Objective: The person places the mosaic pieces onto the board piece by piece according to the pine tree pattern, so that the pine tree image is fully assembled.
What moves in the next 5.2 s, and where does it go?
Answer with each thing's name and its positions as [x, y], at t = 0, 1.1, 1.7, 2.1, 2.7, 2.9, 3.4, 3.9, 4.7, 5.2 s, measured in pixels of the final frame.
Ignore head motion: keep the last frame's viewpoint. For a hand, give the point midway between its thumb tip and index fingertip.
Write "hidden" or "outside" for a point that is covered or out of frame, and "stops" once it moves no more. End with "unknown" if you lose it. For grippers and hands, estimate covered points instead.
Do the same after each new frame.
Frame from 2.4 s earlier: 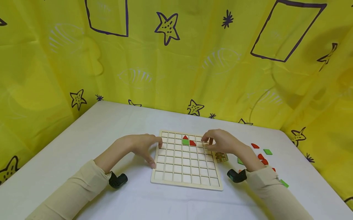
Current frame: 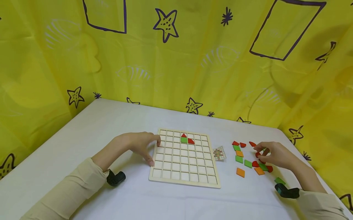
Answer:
red quarter-circle mosaic piece: [258, 155] [252, 152] [249, 149] [244, 146] [231, 142] [227, 142] [217, 141] [207, 140] [191, 138] [182, 139]
right hand: [259, 156] [256, 156] [253, 154] [248, 149] [237, 146] [233, 146] [222, 144] [212, 143] [196, 140] [186, 142]

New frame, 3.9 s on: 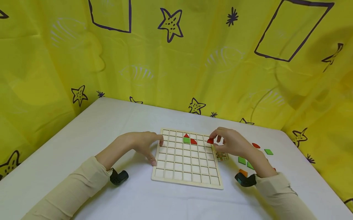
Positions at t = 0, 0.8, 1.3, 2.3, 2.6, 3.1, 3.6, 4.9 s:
red quarter-circle mosaic piece: [210, 141] [194, 139] [185, 139] [179, 140] stops
right hand: [215, 144] [199, 141] [189, 142] [184, 142] [183, 142] [189, 143] [200, 145] [235, 150]

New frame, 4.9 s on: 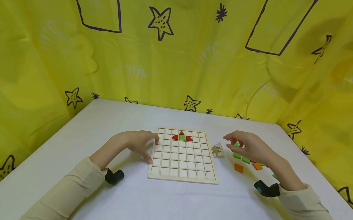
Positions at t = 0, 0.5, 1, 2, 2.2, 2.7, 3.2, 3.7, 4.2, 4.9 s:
orange square mosaic piece: [238, 149] [238, 149] [238, 149] [237, 150] [237, 150] [239, 148] [229, 142] [211, 138] [199, 138] [186, 142]
right hand: [229, 145] [237, 146] [243, 149] [242, 153] [242, 153] [244, 150] [235, 146] [217, 142] [204, 142] [191, 144]

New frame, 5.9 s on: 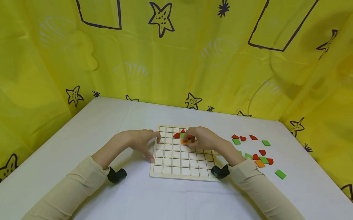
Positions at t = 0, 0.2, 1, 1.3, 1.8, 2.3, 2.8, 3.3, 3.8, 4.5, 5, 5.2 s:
green square mosaic piece: [238, 154] [238, 154] [238, 154] [238, 154] [238, 154] [238, 154] [238, 154] [238, 154] [238, 153] [236, 149] [227, 144] [224, 143]
right hand: [189, 145] [188, 145] [203, 142] [210, 141] [222, 143] [234, 148] [241, 153] [242, 156] [242, 156] [241, 153] [232, 147] [229, 146]

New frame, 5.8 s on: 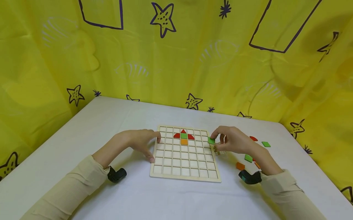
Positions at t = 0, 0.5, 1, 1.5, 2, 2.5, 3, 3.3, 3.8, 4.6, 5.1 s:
green square mosaic piece: [211, 141] [201, 141] [195, 143] [191, 142] stops
right hand: [216, 144] [206, 144] [200, 146] [197, 146] [201, 144] [211, 143] [222, 143] [227, 146] [235, 150] [249, 158] [251, 161]

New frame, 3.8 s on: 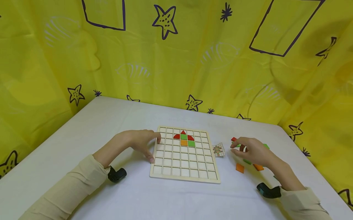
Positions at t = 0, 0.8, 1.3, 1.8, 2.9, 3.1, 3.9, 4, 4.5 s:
green square mosaic piece: [247, 161] [247, 161] [248, 160] [246, 160] [229, 148] [225, 146] [207, 142] [205, 142] [194, 142]
right hand: [235, 152] [248, 160] [250, 163] [250, 162] [233, 152] [230, 150] [211, 145] [209, 144] [198, 144]

